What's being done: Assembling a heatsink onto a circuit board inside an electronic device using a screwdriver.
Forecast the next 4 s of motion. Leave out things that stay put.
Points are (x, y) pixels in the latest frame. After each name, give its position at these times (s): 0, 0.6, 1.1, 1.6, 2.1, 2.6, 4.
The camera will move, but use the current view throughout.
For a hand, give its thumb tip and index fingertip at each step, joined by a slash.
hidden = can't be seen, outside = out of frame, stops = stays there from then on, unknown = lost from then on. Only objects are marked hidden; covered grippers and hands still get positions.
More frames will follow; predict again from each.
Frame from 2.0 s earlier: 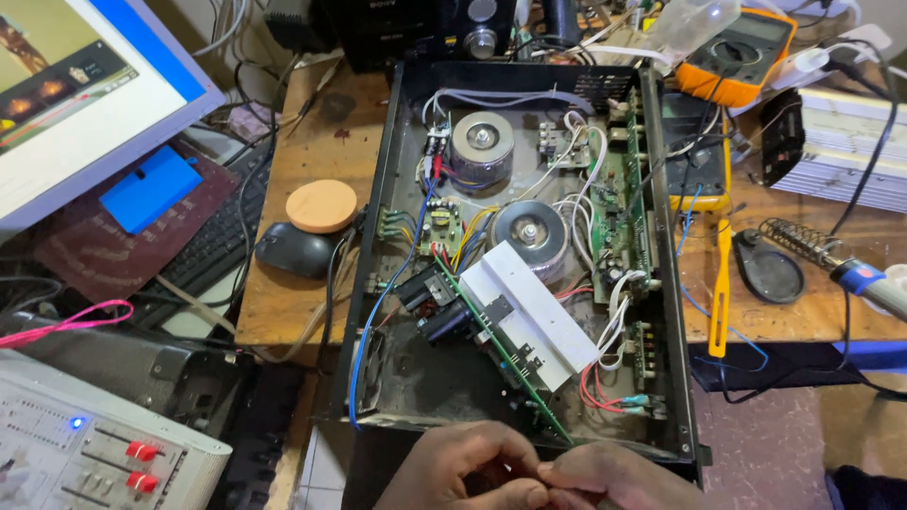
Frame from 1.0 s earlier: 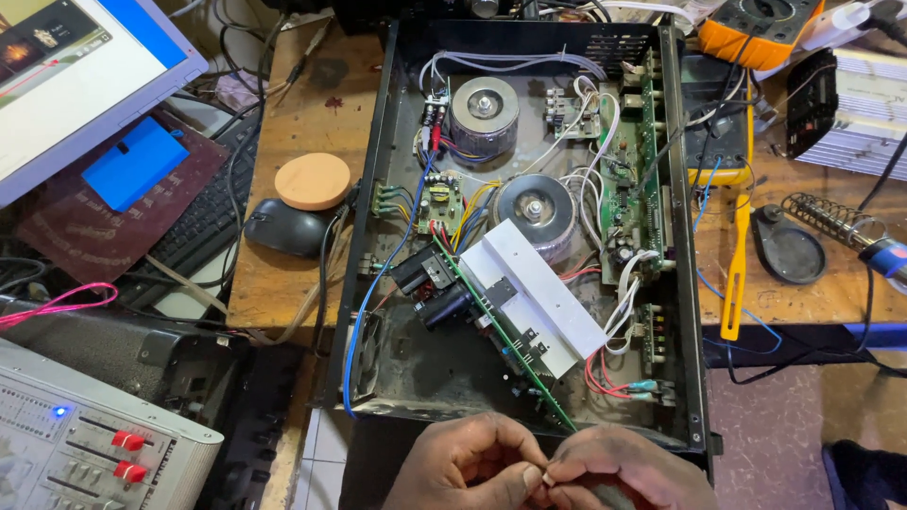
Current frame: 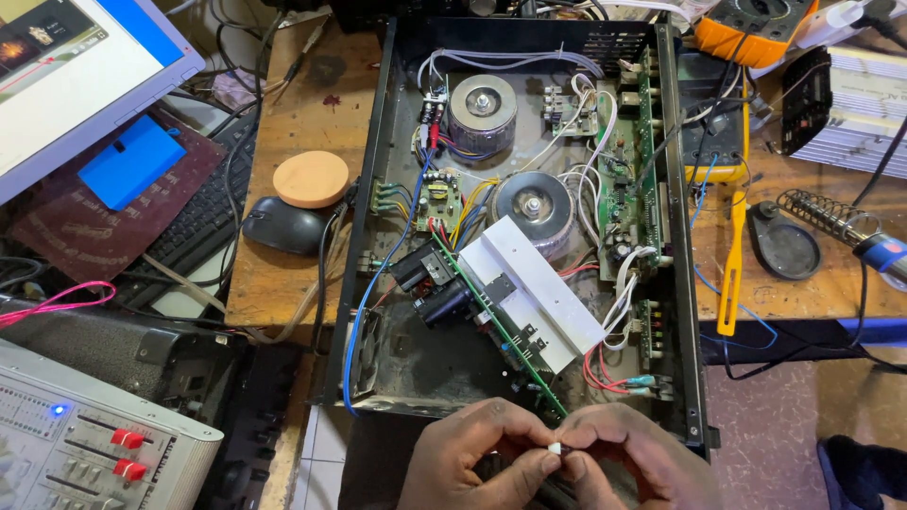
small white connector: (554, 448) (505, 386) (522, 400) (539, 415) (527, 388) (531, 387) hidden
left hand: (556, 455)/(553, 446) (507, 394)/(515, 385) (541, 440)/(549, 429) (537, 424)/(547, 414) (516, 397)/(515, 397) (519, 392)/(510, 406) (506, 386)/(526, 377)
right hand: (570, 455)/(565, 447) (596, 420)/(590, 401) (558, 451)/(555, 431) (539, 438)/(548, 420) (572, 390)/(566, 375) (563, 391)/(557, 378) (559, 381)/(560, 369)

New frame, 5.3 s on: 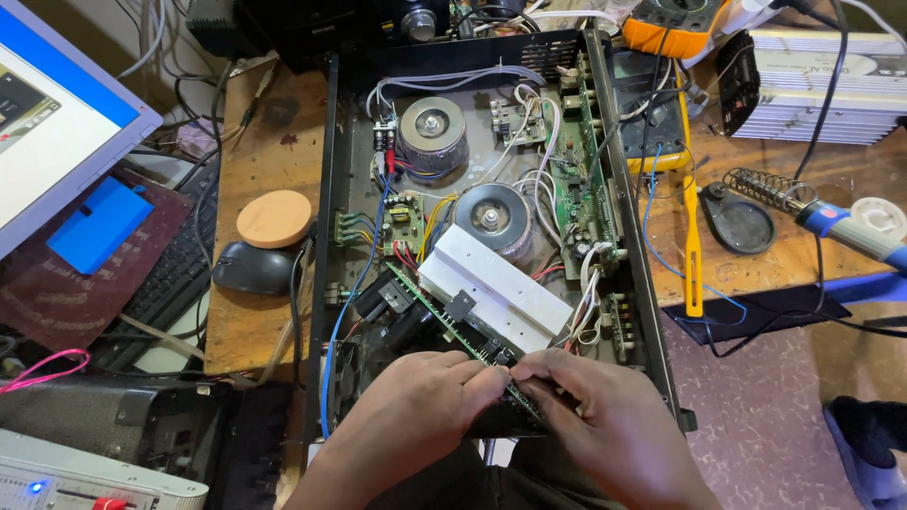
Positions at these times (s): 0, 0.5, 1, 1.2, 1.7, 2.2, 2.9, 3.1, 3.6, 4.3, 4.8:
left hand: (477, 402)/(484, 400) (480, 400)/(483, 398) (479, 399)/(510, 380) (489, 399)/(511, 382) (487, 402)/(513, 380) (478, 400)/(512, 377) (488, 413)/(498, 371) (492, 405)/(495, 374) (500, 394)/(487, 406) (492, 388)/(484, 398) (491, 390)/(481, 397)
right hand: (525, 390)/(516, 381) (525, 387)/(513, 384) (530, 392)/(532, 381) (542, 388)/(533, 377) (550, 324)/(534, 297) (528, 349)/(526, 309) (526, 351)/(526, 309) stops

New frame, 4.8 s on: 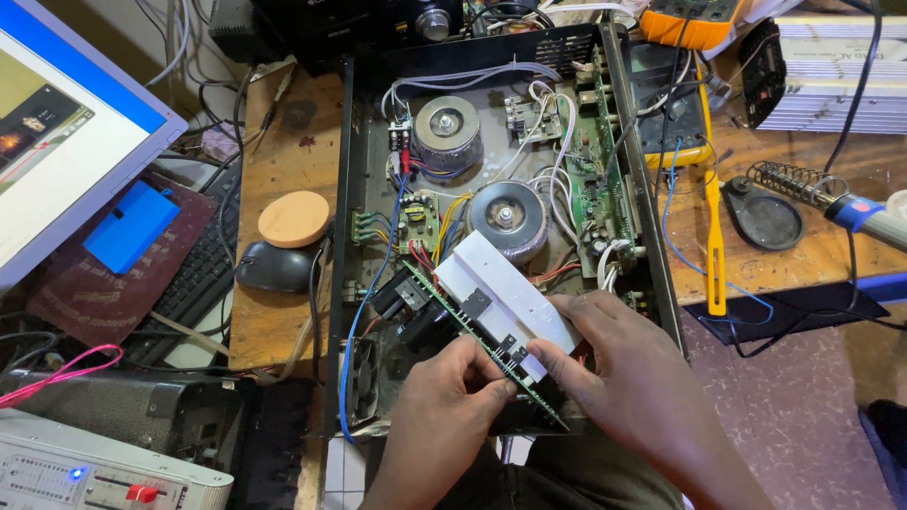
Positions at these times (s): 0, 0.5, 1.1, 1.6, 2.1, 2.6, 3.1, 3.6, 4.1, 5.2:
green circuit board with silver heatsink: (476, 309) (478, 307) (488, 309) (481, 309) (490, 312) (491, 301) (497, 276) (477, 259) (471, 274) (471, 277)
left hand: (506, 387)/(496, 394) (505, 391)/(497, 390) (490, 389)/(538, 320) (512, 402)/(573, 302) (512, 394)/(577, 308) (539, 366)/(563, 276) (523, 324)/(506, 229) (523, 298)/(500, 204) (514, 225)/(515, 206) (548, 226)/(526, 219)
right hand: (536, 352)/(542, 305) (535, 352)/(542, 307) (541, 348)/(542, 304) (562, 332)/(560, 301) (539, 441)/(552, 397) (566, 394)/(574, 376) (617, 333)/(614, 282) (525, 313)/(538, 276) (560, 300)/(552, 275) (551, 290)/(545, 270)

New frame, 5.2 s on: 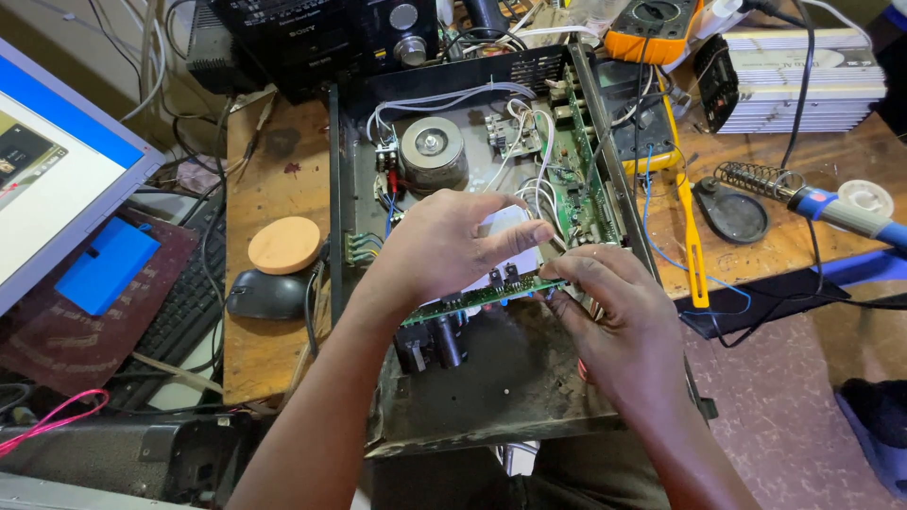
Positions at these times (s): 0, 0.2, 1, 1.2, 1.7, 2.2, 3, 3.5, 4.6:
green circuit board with silver heatsink: (475, 286) (476, 286) (507, 266) (510, 264) (510, 271) (505, 264) (493, 268) (491, 277) (472, 259)
clear-handled screwdriver: hidden hidden hidden hidden hidden (661, 237) (732, 312) (624, 358) (594, 330)
left hand: (547, 231)/(522, 227) (550, 232)/(524, 226) (541, 307)/(537, 196) (544, 298)/(539, 192) (549, 305)/(540, 201) (539, 295)/(536, 190) (537, 293)/(551, 217) (539, 296)/(547, 236) (505, 274)/(510, 235)
right hand: (553, 293)/(546, 274) (553, 292)/(545, 275) (570, 306)/(572, 261) (572, 307)/(576, 263) (599, 317)/(577, 267) (656, 289)/(643, 258) (743, 352)/(726, 308) (648, 395)/(622, 339) (605, 351)/(585, 314)

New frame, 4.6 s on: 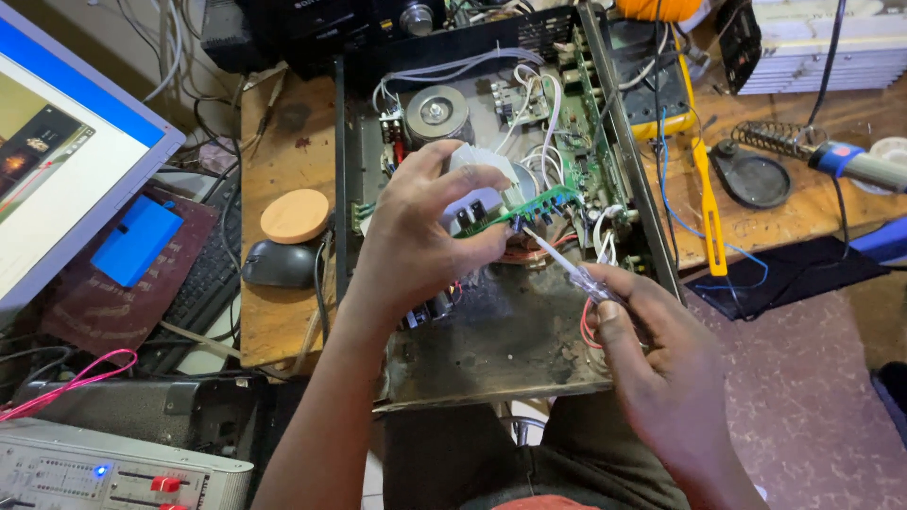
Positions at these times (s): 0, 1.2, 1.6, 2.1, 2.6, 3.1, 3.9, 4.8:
clear-handled screwdriver: (592, 288) (591, 284) (589, 281) (585, 284) (586, 283) (576, 284) (569, 278) (572, 275)
left hand: (500, 230)/(505, 191) (521, 235)/(526, 192) stops
right hand: (603, 308)/(584, 272) (610, 305)/(585, 269) (609, 304)/(586, 269) (596, 307)/(584, 264) (592, 301)/(586, 283) (585, 284)/(565, 302) (572, 271)/(548, 293) (573, 269)/(555, 291)

